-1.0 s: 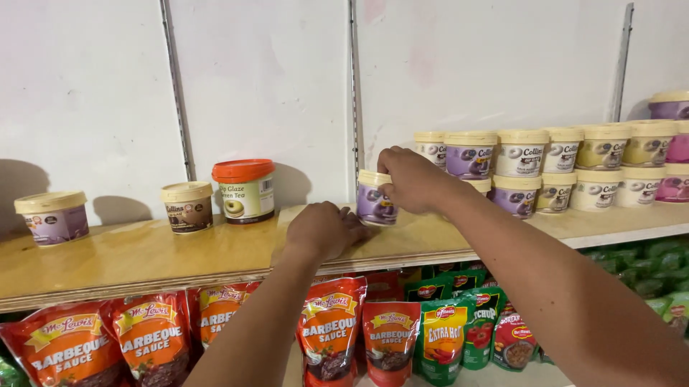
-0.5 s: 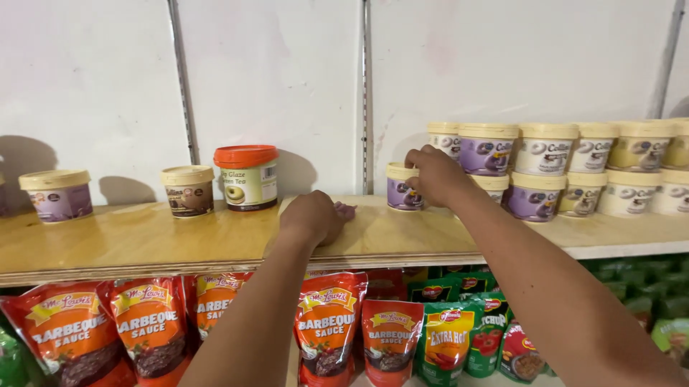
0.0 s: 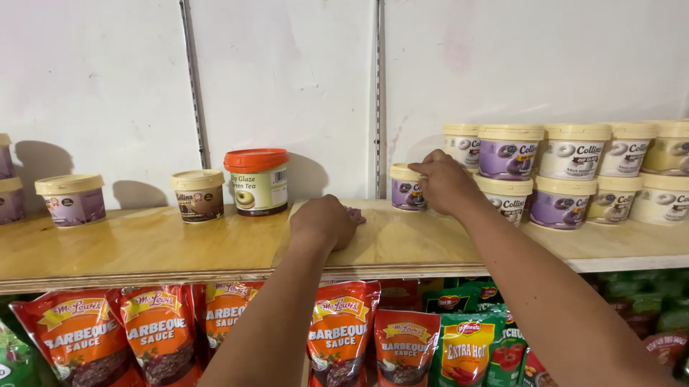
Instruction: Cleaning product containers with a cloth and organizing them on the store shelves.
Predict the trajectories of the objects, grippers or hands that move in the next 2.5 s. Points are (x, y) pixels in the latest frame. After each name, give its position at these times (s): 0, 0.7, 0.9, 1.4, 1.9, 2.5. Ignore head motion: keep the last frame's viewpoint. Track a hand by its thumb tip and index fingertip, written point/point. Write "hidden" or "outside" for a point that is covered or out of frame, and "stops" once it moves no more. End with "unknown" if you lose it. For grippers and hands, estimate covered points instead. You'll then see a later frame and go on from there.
small lilac cloth: (355, 216) (351, 186) (305, 191) (252, 158) (204, 145) (273, 193)
small brown tub with cream lid: (198, 196) (198, 196) (198, 196) (190, 188) (212, 171) (251, 140)
left hand: (361, 217)/(336, 223) (350, 185)/(339, 205) (289, 179)/(259, 175) (203, 193)/(179, 178) (230, 174)/(179, 125) (230, 114)/(259, 120)
right hand: (421, 182)/(411, 169) (351, 202)/(338, 165) (324, 194)/(318, 184) (259, 153)/(261, 148) (181, 158)/(199, 136) (301, 111)/(266, 148)

